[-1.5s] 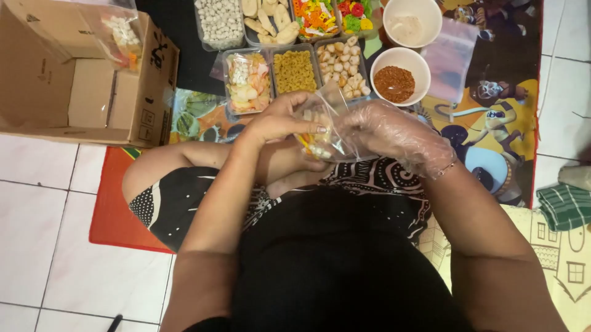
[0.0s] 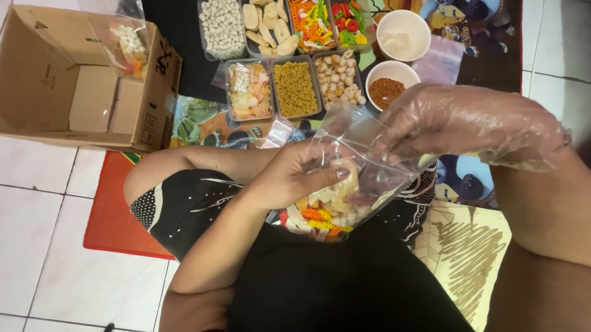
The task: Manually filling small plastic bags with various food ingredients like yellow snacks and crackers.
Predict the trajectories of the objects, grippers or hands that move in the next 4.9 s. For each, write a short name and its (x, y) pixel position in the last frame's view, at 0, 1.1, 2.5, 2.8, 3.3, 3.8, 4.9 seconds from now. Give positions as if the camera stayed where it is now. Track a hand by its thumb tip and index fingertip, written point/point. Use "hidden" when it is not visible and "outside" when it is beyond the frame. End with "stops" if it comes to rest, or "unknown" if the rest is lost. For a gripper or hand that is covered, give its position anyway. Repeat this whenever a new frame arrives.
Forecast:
clear zip bag filled with mixed crackers: (340, 180) (334, 180) (338, 182) (339, 178) (328, 173) (316, 179) (314, 181)
left hand: (340, 178)/(350, 165) (335, 170)/(343, 156) (353, 170)/(357, 160) (349, 163)/(358, 131) (327, 153)/(332, 143) (324, 155)/(321, 150) (322, 149)/(319, 143)
right hand: (408, 159)/(377, 162) (391, 162)/(430, 160) (393, 183)/(350, 162) (383, 189)/(335, 167) (381, 155)/(372, 119) (352, 163)/(360, 156) (340, 155)/(343, 151)

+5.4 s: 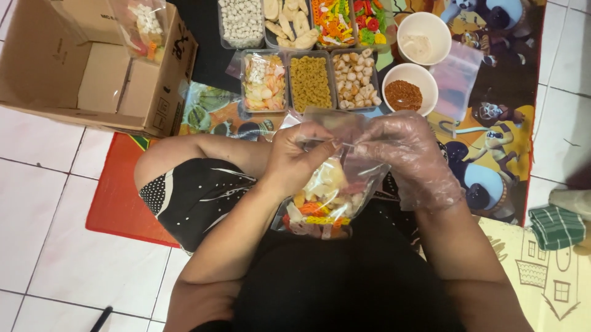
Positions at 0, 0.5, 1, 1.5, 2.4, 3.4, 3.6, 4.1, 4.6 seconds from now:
clear zip bag filled with mixed crackers: (328, 177) (327, 176) (328, 176) (327, 176) (328, 179) (326, 178) (326, 178) (321, 175) (305, 163)
left hand: (339, 146)/(337, 140) (336, 148)/(332, 141) (334, 143)/(331, 138) (333, 142)/(329, 136) (341, 143)/(338, 140) (322, 133)/(325, 138) (316, 134)/(321, 145) (319, 133)/(316, 138) (279, 119)/(278, 122)
right hand: (357, 152)/(361, 150) (361, 156)/(371, 162) (367, 152)/(375, 156) (373, 152)/(379, 160) (353, 154)/(352, 150) (353, 147)/(354, 155) (352, 145)/(351, 154) (353, 138)/(359, 147) (353, 121)/(357, 129)

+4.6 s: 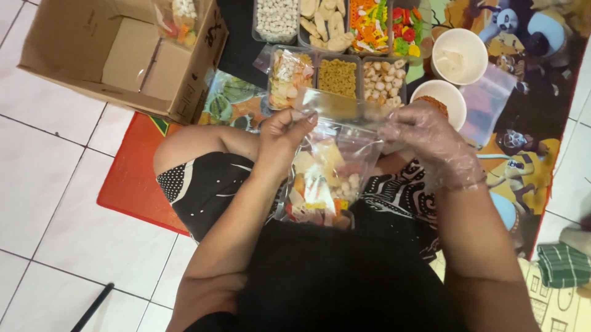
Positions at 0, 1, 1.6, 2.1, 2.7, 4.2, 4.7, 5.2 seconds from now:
clear zip bag filled with mixed crackers: (330, 164) (378, 131) (313, 99) (318, 111) (311, 110) (130, 29) (89, 30) (114, 37)
left hand: (312, 115)/(310, 118) (314, 158)/(315, 144) (287, 137)/(276, 122) (311, 144)/(306, 125) (288, 117)/(291, 107) (290, 118)/(301, 135) (305, 126)/(317, 139) (309, 141)/(310, 144)
right hand: (386, 130)/(388, 139) (350, 58)/(344, 60) (321, 114)/(318, 72) (318, 131)/(315, 101) (330, 94)/(329, 92) (137, 6)/(135, 13) outside (129, 1)/outside

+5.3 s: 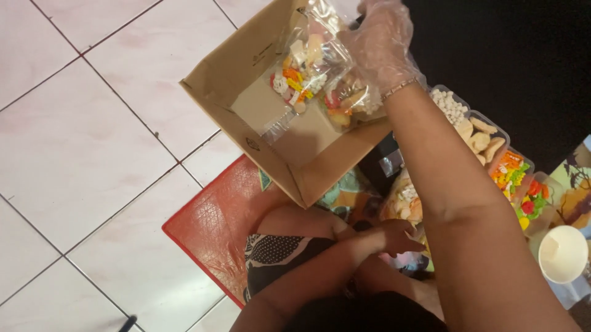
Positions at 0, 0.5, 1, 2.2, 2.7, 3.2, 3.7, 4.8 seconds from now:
clear zip bag filled with mixed crackers: (308, 59) (326, 45) (342, 44) (370, 58) stops
left hand: (420, 250)/(412, 240) (420, 253)/(413, 237) (416, 250)/(408, 234) outside outside outside (355, 230)/(349, 204) (362, 226)/(349, 199)
right hand: (349, 33)/(360, 13) (363, 21)/(369, 27) (376, 25)/(389, 24) (517, 297)/(538, 289) (500, 294)/(509, 286) (529, 302)/(536, 297) outside (521, 302)/(530, 311)

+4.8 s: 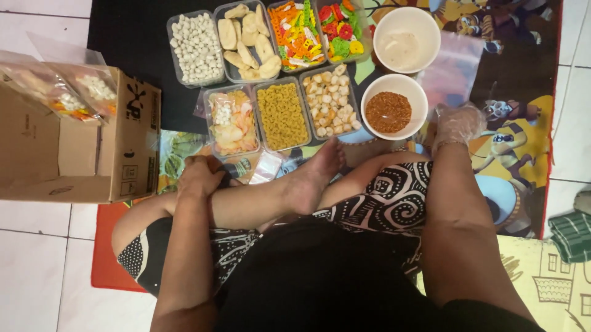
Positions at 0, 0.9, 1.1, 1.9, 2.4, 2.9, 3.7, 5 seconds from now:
empty clear zip bag: hidden hidden hidden hidden hidden hidden (502, 63) (215, 219)
empty clear zip bag: hidden hidden hidden hidden hidden hidden (518, 73) (224, 208)
left hand: (223, 175)/(205, 164) (221, 174)/(203, 163) (220, 173)/(201, 161) (220, 173)/(207, 162) (219, 174)/(209, 164) (221, 173)/(209, 164) (215, 168)/(204, 163) (141, 226)/(144, 211)
right hand: (442, 106)/(460, 105) (436, 112)/(438, 103) (433, 118)/(438, 105) (434, 102)/(462, 107) (437, 98)/(465, 109) (459, 102)/(464, 97) (499, 78)/(505, 75) (264, 186)/(261, 175)

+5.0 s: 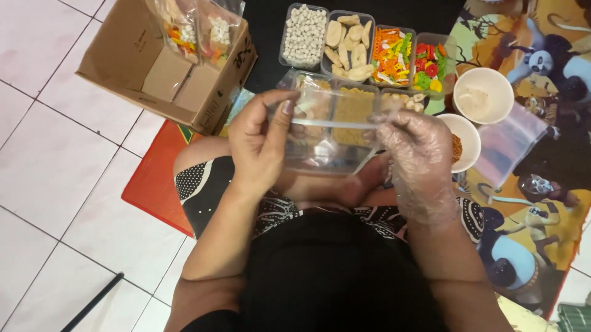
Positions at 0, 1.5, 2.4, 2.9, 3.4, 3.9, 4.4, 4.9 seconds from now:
empty clear zip bag: (332, 134) (352, 150) (303, 118) (246, 112) (297, 131) (311, 102) (310, 77) (353, 85)
empty clear zip bag: (334, 134) (359, 146) (444, 130) outside (514, 140) stops
left hand: (292, 105)/(300, 95) (354, 191)/(354, 129) (270, 119)/(267, 107) (214, 111)/(203, 96) (260, 111)/(259, 96) (308, 142)/(318, 132) (331, 168)/(327, 138) (331, 144)/(327, 126)
right hand: (375, 128)/(376, 120) (363, 173)/(368, 112) (462, 117)/(461, 104) outside (552, 169)/(569, 156) (462, 104)/(438, 106) (345, 125)/(344, 120) (325, 160)/(336, 125)

